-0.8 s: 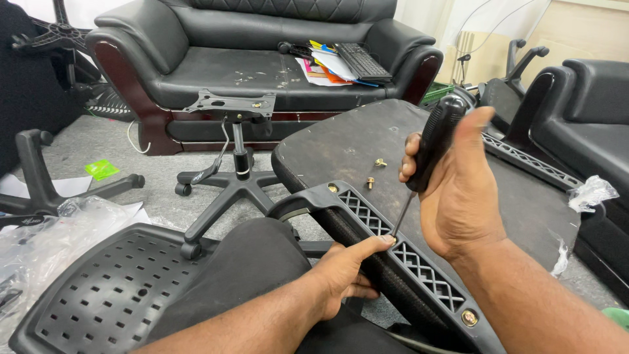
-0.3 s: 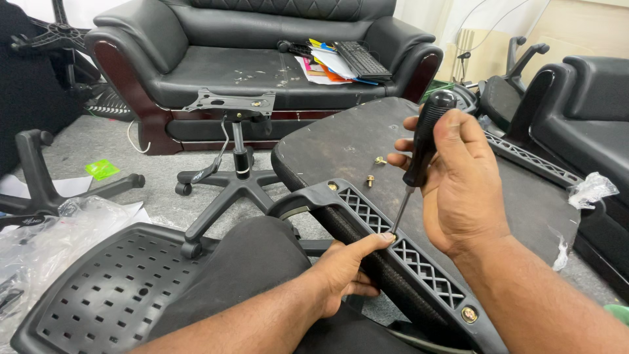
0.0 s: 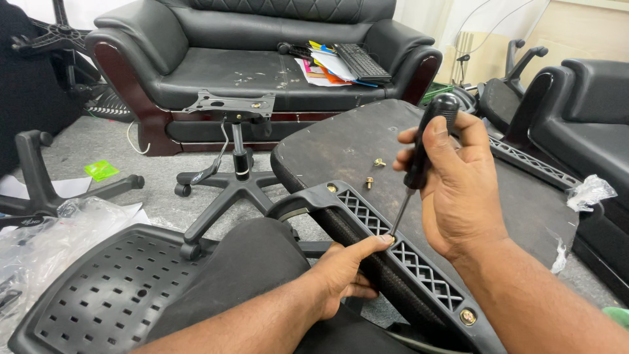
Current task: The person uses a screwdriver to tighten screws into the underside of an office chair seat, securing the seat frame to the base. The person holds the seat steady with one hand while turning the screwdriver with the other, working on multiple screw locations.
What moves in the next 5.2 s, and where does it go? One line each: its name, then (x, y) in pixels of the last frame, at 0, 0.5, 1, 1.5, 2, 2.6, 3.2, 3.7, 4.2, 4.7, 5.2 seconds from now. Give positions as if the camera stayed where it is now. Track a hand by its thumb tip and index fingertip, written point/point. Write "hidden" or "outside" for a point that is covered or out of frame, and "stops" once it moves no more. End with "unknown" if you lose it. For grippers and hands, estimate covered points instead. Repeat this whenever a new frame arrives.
right hand: (442, 124)/(432, 120) (457, 114)/(417, 113) (483, 113)/(434, 119) (454, 113)/(435, 119) (485, 105)/(439, 99) (475, 106)/(423, 112) (484, 103)/(434, 116) (488, 96)/(421, 108) (487, 97)/(434, 114) (466, 108)/(417, 115) (479, 101)/(424, 105)

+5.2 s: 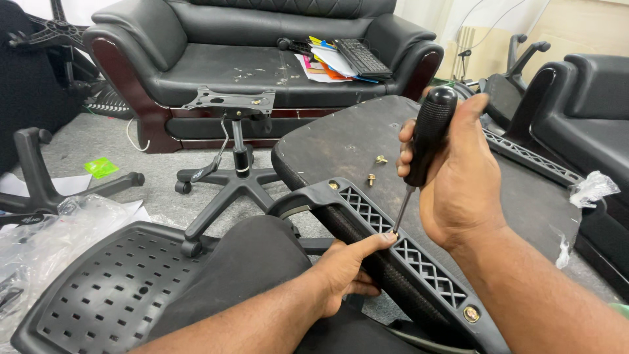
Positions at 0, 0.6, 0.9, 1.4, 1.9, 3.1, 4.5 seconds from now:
black-handled screwdriver: (422, 156) (417, 155) (423, 154) (423, 153) (438, 155) (460, 155) (496, 158)
brass screw: (394, 235) (394, 235) (394, 235) (394, 234) (392, 232) (389, 231) (381, 233)
left hand: (391, 236)/(388, 253) (391, 235)/(389, 255) (391, 235)/(389, 255) (390, 235)/(383, 250) (390, 233)/(346, 232) (391, 238)/(388, 228) (397, 200)/(390, 184)
right hand: (481, 97)/(425, 101) (457, 104)/(417, 107) (463, 94)/(433, 105) (470, 101)/(428, 100) (500, 94)/(449, 92) (533, 95)/(480, 91) (578, 106)/(530, 104)

